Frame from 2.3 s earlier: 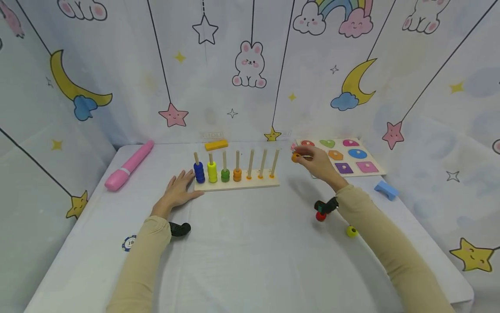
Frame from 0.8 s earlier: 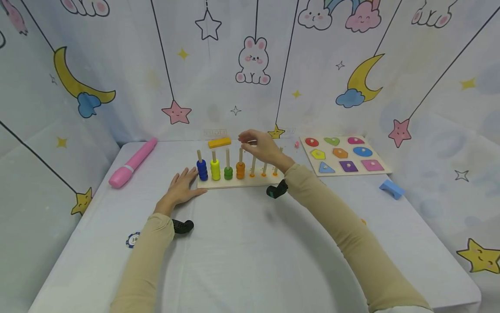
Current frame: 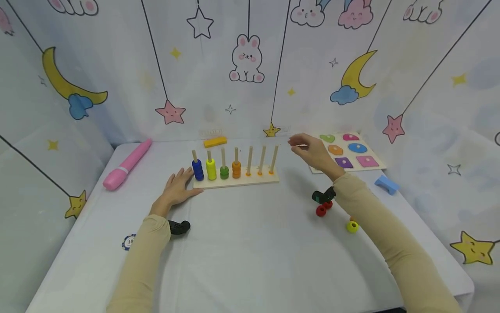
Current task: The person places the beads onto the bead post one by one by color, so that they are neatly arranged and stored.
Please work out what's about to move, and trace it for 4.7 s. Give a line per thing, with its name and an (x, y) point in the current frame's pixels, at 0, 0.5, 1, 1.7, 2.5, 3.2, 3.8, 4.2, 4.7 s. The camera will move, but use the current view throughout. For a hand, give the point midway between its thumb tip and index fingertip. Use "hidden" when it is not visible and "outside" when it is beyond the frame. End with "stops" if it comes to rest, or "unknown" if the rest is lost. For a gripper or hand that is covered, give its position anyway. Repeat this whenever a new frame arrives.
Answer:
orange bead: (352, 219) (352, 219) (352, 219) (358, 220) (333, 181) (258, 134) (235, 147) (236, 160) (236, 160)
right hand: (293, 144) (331, 171) (351, 200) (356, 222) (331, 179) (256, 133) (233, 144) (236, 141) (268, 131)

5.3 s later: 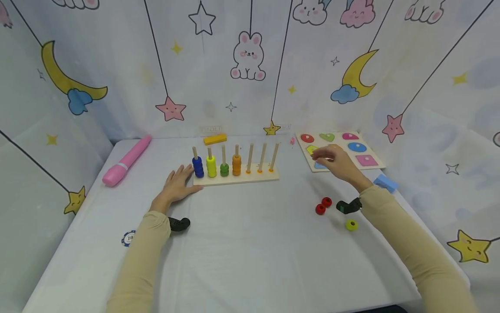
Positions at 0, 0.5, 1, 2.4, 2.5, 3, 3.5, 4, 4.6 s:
red bead: (327, 203) (327, 203) (327, 203) (288, 144) (281, 137) (252, 142) (249, 170) stops
right hand: (316, 157) (326, 188) (328, 200) (290, 141) (283, 135) (253, 139) (253, 139) (283, 140) (321, 168)

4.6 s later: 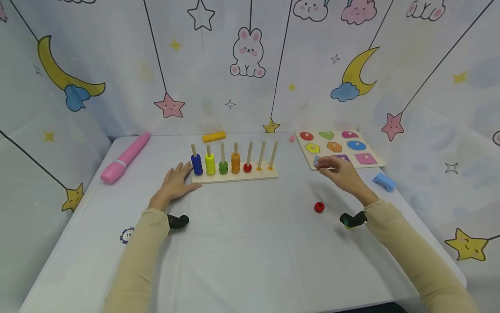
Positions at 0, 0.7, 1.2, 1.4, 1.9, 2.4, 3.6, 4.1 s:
red bead: (319, 207) (319, 207) (319, 205) (317, 204) (306, 166) (268, 135) (249, 163) (249, 163)
right hand: (320, 166) (332, 182) (320, 203) (319, 202) (305, 164) (269, 133) (305, 151) (331, 187)

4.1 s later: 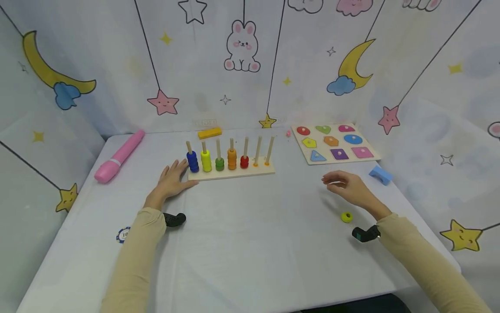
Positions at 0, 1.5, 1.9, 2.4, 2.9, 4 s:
yellow bead: (346, 217) (318, 183) (271, 140) (212, 134) (203, 140) (205, 151)
right hand: (328, 183) (319, 180) (271, 138) (210, 131) (200, 138) (261, 128)

